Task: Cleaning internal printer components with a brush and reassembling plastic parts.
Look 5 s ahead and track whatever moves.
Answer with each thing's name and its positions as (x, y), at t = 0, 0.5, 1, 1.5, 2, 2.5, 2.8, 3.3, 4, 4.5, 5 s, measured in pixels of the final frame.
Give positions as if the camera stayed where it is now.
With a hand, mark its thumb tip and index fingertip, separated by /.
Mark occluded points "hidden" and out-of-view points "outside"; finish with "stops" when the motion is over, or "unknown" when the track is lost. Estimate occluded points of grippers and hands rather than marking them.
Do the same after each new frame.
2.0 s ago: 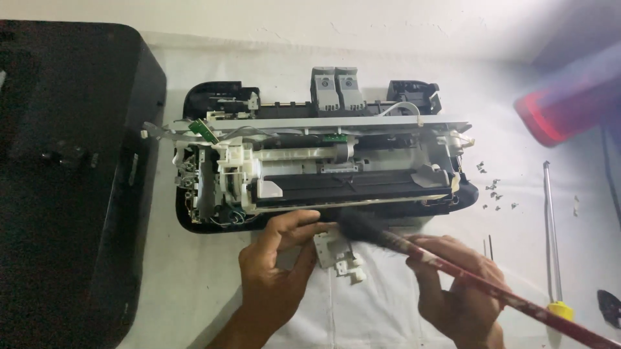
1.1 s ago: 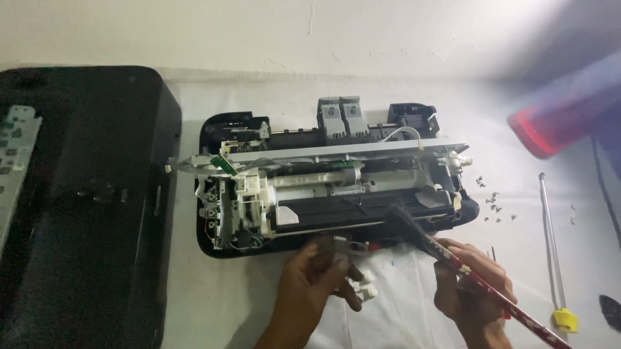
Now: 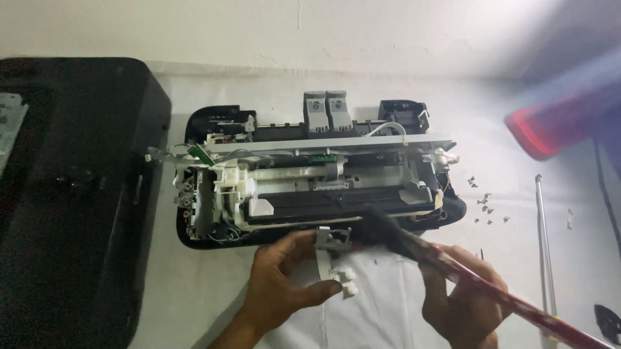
red-handled paintbrush: (451, 267) (456, 275) (457, 275) (442, 283) (388, 289) (417, 272) (411, 286) (432, 275) (424, 285) (438, 276) (429, 276)
small metal bracket: (330, 243) (329, 249) (314, 239) (325, 240) (339, 248) (316, 246) (319, 265) (323, 258) (324, 254) (329, 256) (327, 251)
left hand: (342, 287)/(329, 238) (346, 294)/(323, 236) (323, 275)/(313, 241) (332, 279)/(326, 241) (343, 298)/(333, 250) (335, 285)/(323, 236) (335, 291)/(322, 239) (339, 293)/(327, 236) (339, 284)/(326, 234) (339, 279)/(327, 239) (330, 279)/(313, 214)
right hand: (423, 262)/(433, 251) (412, 270)/(425, 254) (410, 272)/(452, 264) (421, 261)/(409, 273) (374, 280)/(379, 265) (391, 265)/(399, 250) (387, 279)/(390, 264) (399, 268)/(412, 261) (412, 280)/(426, 272) (407, 269)/(421, 258) (394, 267)/(410, 254)

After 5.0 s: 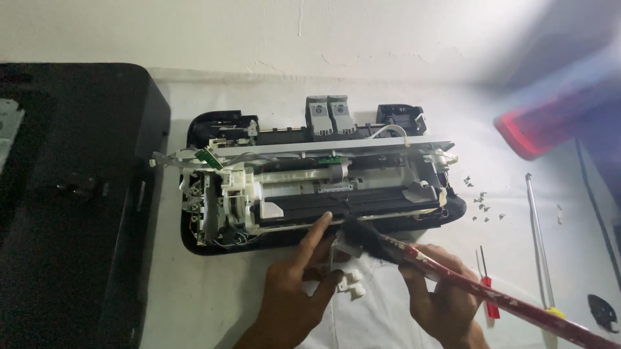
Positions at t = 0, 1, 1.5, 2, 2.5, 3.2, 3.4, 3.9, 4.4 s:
red-handled paintbrush: (441, 271) (434, 288) (425, 292) (432, 301) (460, 278) (442, 277) (437, 292) (434, 278) (469, 264)
small metal bracket: (341, 250) (335, 244) (348, 247) (344, 244) (343, 257) (335, 244) (335, 244) (345, 252) (349, 270)
left hand: (344, 278)/(326, 213) (323, 257)/(323, 227) (336, 266)/(344, 237) (327, 262)/(335, 233) (329, 264)/(340, 238) (321, 265)/(328, 228) (319, 260)/(327, 227) (336, 271)/(347, 245) (336, 279)/(351, 250)
right hand: (406, 264)/(421, 250) (427, 276)/(421, 262) (416, 282)/(406, 268) (396, 302)/(404, 284) (414, 272)/(427, 268) (414, 270)/(414, 260) (424, 281)/(417, 268) (411, 276)/(412, 263) (429, 257)/(439, 245)

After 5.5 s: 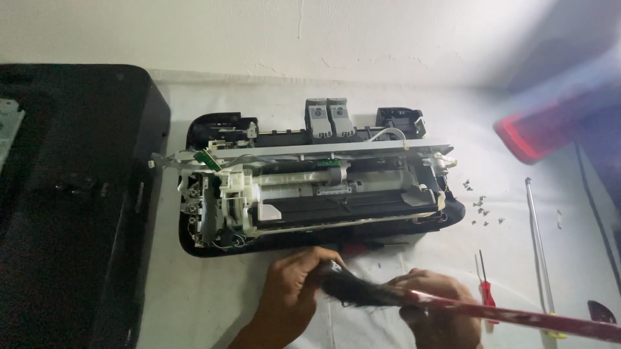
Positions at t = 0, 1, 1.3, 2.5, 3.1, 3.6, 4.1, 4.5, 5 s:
red-handled paintbrush: (427, 302) (469, 270) (438, 282) (424, 294) (433, 289) (458, 278) (480, 255) (479, 258) (434, 295)
small metal bracket: (332, 269) (331, 254) (320, 251) (345, 248) (331, 240) (351, 263) (338, 251) stops
left hand: (326, 262)/(338, 268) (319, 254)/(330, 236) (338, 272)/(345, 256) (349, 298)/(344, 244) (332, 271)/(340, 238) (353, 291)/(357, 259) (337, 281)/(344, 244) (341, 292)/(336, 235) (344, 287)/(342, 235)
right hand: (406, 303)/(416, 286) (427, 263)/(441, 250) (389, 276)/(399, 261) (387, 294)/(394, 279) (390, 290)/(396, 275) (421, 266)/(436, 254) (442, 254)/(462, 245) (473, 275)/(471, 248) (424, 308)/(443, 286)

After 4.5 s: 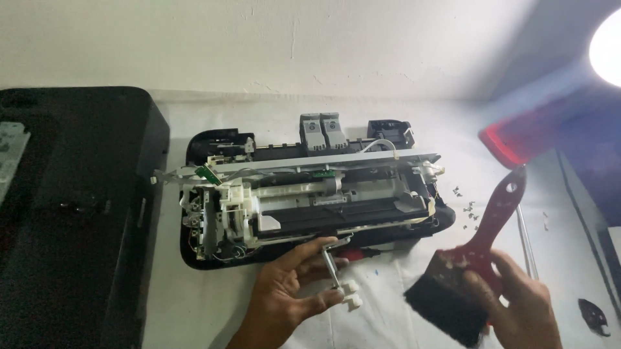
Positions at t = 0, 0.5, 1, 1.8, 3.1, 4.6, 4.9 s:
red-handled paintbrush: (471, 260) (431, 299) (428, 253) (442, 252) (473, 295) (429, 287) (437, 283)
small metal bracket: (333, 254) (333, 255) (251, 261) (75, 244) (64, 250) stops
small white plastic part: (350, 296) (350, 296) (350, 296) (350, 296) (358, 293) (329, 273) (319, 262)
left hand: (341, 295)/(334, 242) (344, 290)/(340, 241) (232, 305)/(220, 253) (72, 272)/(38, 233) (358, 307)/(358, 279) (334, 275)/(338, 252) (325, 276)/(329, 245)
right hand: (466, 276)/(463, 250) (422, 312)/(439, 290) (426, 251)/(431, 237) (437, 244)/(440, 232) (472, 309)/(484, 293) (401, 288)/(437, 269) (410, 283)/(435, 265)

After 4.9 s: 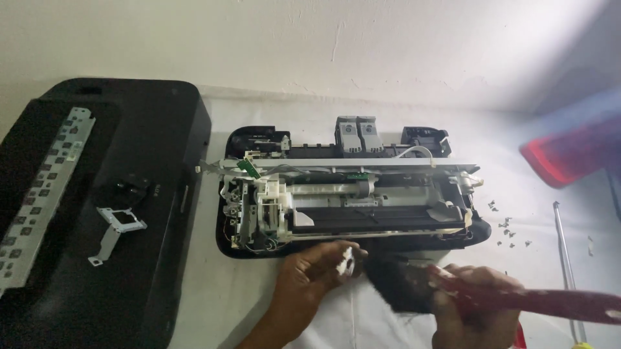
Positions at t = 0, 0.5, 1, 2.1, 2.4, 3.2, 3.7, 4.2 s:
red-handled paintbrush: (466, 296) (474, 289) (471, 286) (441, 289) (437, 302) (447, 276) (469, 283) (460, 304)
small white plastic part: (346, 262) (357, 279) (364, 277) hidden hidden (354, 288) (360, 278) (362, 283)
left hand: (351, 277)/(357, 247) (354, 279)/(361, 266) (359, 283)/(361, 267) (356, 284)/(360, 269) (356, 284)/(364, 271) (360, 284)/(361, 255) (361, 294)/(365, 253) (368, 296)/(366, 253)
right hand: (437, 293)/(465, 277) (435, 283)/(458, 271) (442, 282)/(468, 268) (407, 274)/(407, 269) (406, 292)/(414, 282) (411, 277)/(433, 258) (434, 277)/(462, 264) (424, 297)/(448, 284)

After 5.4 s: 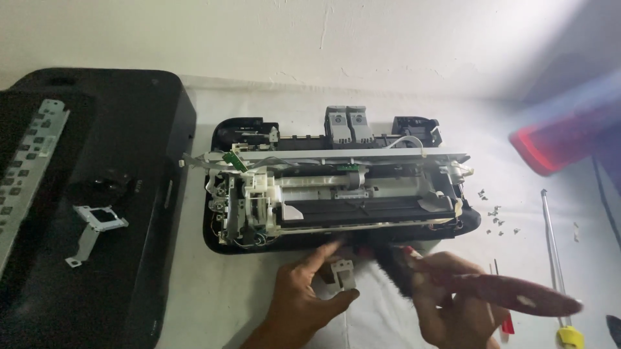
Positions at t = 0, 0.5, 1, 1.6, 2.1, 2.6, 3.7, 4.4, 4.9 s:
red-handled paintbrush: (461, 285) (471, 281) (444, 297) (414, 312) (404, 301) (404, 301) (404, 301) (405, 292) (436, 327)
small white plastic part: (343, 275) (345, 281) (343, 278) (212, 229) (206, 215) (193, 222) (341, 323) (297, 329) (298, 327)
open printer chassis: (340, 187) (340, 187) (340, 187) (340, 187) (341, 196) (344, 193) (365, 189) (364, 195) (364, 195)
left hand: (357, 294)/(343, 245) (358, 296)/(347, 238) (357, 289)/(352, 252) (234, 231)/(207, 209) (220, 215)/(205, 207) (208, 222)/(191, 209) (365, 321)/(342, 293) (320, 331)/(293, 300) (322, 329)/(299, 300)
right hand: (420, 274)/(432, 264) (431, 271)/(437, 259) (425, 302)/(437, 278) (428, 313)/(427, 314) (425, 260)/(444, 247) (429, 234)/(437, 242) (470, 169)/(464, 166) (367, 341)/(375, 291) (366, 347)/(366, 322)

